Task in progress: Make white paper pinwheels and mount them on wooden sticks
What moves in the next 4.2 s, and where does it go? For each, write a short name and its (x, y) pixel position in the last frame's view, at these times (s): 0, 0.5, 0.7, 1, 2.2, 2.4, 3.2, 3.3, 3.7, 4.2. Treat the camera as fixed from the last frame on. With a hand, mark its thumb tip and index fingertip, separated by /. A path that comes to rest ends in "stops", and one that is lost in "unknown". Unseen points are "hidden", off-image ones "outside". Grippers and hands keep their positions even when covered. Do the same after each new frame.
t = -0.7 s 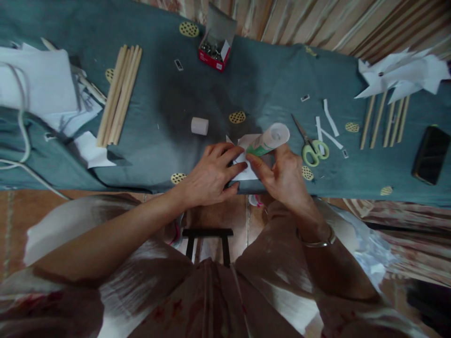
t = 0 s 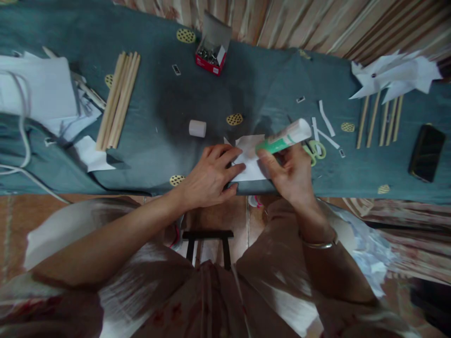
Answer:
green and white glue stick: (280, 142) (301, 131) (293, 129) (277, 131) (262, 139) (260, 139) (240, 123) (215, 110) (207, 120) (207, 120)
white glue stick cap: (197, 129) (196, 130) (196, 131) (215, 137) (233, 144) (231, 144) (211, 132) (189, 121) (186, 127) (186, 128)
left hand: (235, 186)/(244, 170) (219, 157)/(227, 130) (201, 140)/(204, 124) (220, 147)/(219, 131) (240, 156)/(237, 136) (240, 158)/(236, 138) (224, 140)/(219, 125) (205, 126)/(200, 119) (204, 140)/(201, 111) (232, 171)/(237, 169)
right hand: (261, 149)/(268, 148) (303, 125)/(297, 132) (296, 125)/(289, 131) (283, 127)/(277, 136) (263, 138)/(260, 142) (258, 139)/(256, 142) (256, 132)/(254, 133) (273, 129)/(269, 127) (266, 163)/(258, 160) (251, 182)/(249, 173)

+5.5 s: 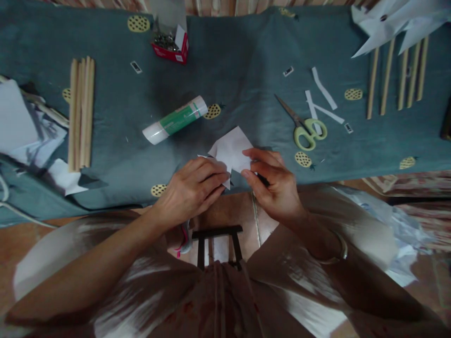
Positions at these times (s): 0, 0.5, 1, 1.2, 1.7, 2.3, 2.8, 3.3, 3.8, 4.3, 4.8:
white cut paper for pinwheel: (230, 155) (229, 156) (229, 155) (229, 155) (229, 155) (228, 155) (228, 154) (231, 157) (220, 152) stops
left hand: (224, 187)/(231, 182) (228, 194)/(236, 185) (229, 194)/(236, 184) (229, 195)/(237, 184) (230, 196)/(237, 184) (230, 195)/(237, 183) (231, 195)/(236, 183) (225, 187)/(231, 184) (190, 162)/(208, 155) (228, 179)/(234, 176) (223, 180)/(227, 177)
right hand: (245, 173)/(242, 179) (240, 179)/(237, 181) (244, 174)/(242, 180) (243, 173)/(243, 179) (242, 171)/(244, 179) (243, 172)/(233, 170) (241, 176)/(227, 171) (262, 161)/(251, 143) (254, 168)/(242, 152) (251, 169)/(236, 156) (242, 180)/(230, 164)

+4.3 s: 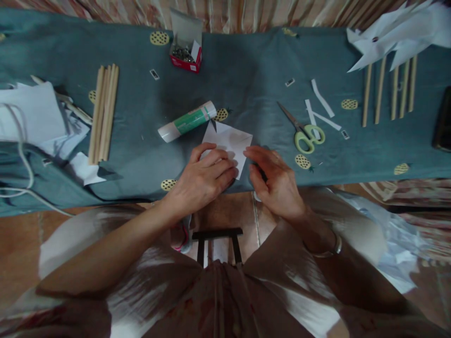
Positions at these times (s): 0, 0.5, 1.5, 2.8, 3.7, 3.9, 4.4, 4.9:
left hand: (234, 176)/(239, 173) (229, 176)/(232, 174) (225, 183)/(228, 181) (214, 168)/(223, 161) (225, 170)/(226, 161) (225, 167)/(226, 162) (225, 162)/(226, 161) (225, 158)/(228, 157)
right hand: (254, 167)/(241, 156) (245, 177)/(235, 163) (238, 166)/(234, 170) (234, 161)/(234, 165) (236, 160)/(228, 161) (237, 164)/(223, 163) (245, 149)/(240, 139) (238, 143)/(237, 133)

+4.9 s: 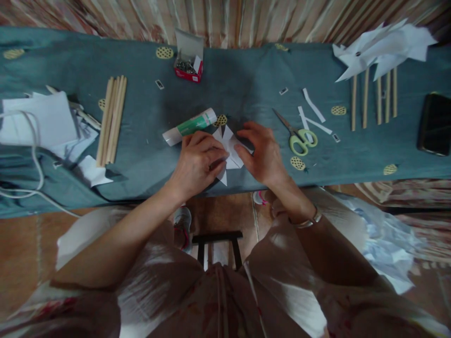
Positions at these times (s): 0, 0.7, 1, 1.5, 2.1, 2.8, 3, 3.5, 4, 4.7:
white cut paper for pinwheel: (228, 153) (225, 163) (233, 153) (233, 157) (228, 159) (226, 158) stops
left hand: (225, 160)/(227, 159) (214, 149)/(209, 154) (220, 158)/(211, 162) (236, 183)/(236, 180) (228, 184)/(231, 182) (228, 188)/(232, 185) stops
right hand: (237, 146)/(236, 137) (235, 149)/(235, 149) (248, 146)/(250, 152) (245, 163)/(252, 171) (242, 188)/(231, 183) (239, 169)/(236, 173) (238, 167)/(235, 172) (236, 166)/(234, 171) stops

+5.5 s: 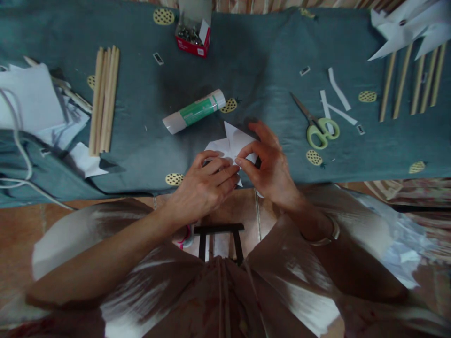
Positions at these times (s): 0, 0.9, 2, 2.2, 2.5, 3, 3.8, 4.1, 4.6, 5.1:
white cut paper for pinwheel: (230, 147) (231, 148) (238, 148) (238, 149) (236, 149) (238, 139) (243, 149) stops
left hand: (236, 184)/(241, 181) (236, 184)/(241, 181) (241, 184)/(244, 174) (242, 185)/(245, 175) (243, 184)/(243, 175) (237, 175)/(240, 161) (238, 174)/(240, 169) (239, 174)/(240, 169) (238, 176)/(242, 168) (239, 171)/(244, 168)
right hand: (240, 159)/(240, 161) (243, 164)/(232, 165) (257, 140)/(251, 128) (250, 136)/(247, 128) (229, 131)/(232, 132) (252, 129)/(256, 133) (247, 169)/(253, 148) (247, 171)/(251, 149) (248, 181)/(249, 162) (264, 166)/(250, 162)

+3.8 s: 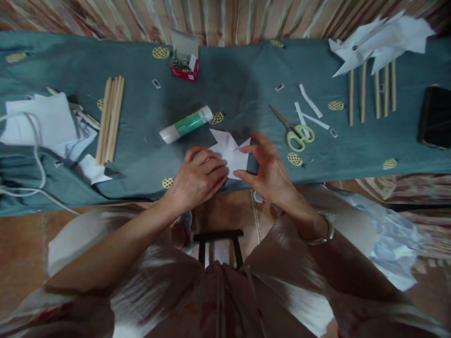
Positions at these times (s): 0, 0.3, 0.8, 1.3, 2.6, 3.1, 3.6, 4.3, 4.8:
left hand: (227, 176)/(229, 172) (228, 176)/(229, 172) (227, 178)/(231, 171) (227, 173)/(233, 171) (228, 166)/(228, 166) (228, 187)/(229, 179) stops
right hand: (236, 172)/(239, 153) (236, 174)/(238, 154) (236, 182)/(235, 165) (250, 168)/(237, 165) (240, 166)/(237, 170) (240, 172)/(234, 176) (236, 164)/(235, 170) stops

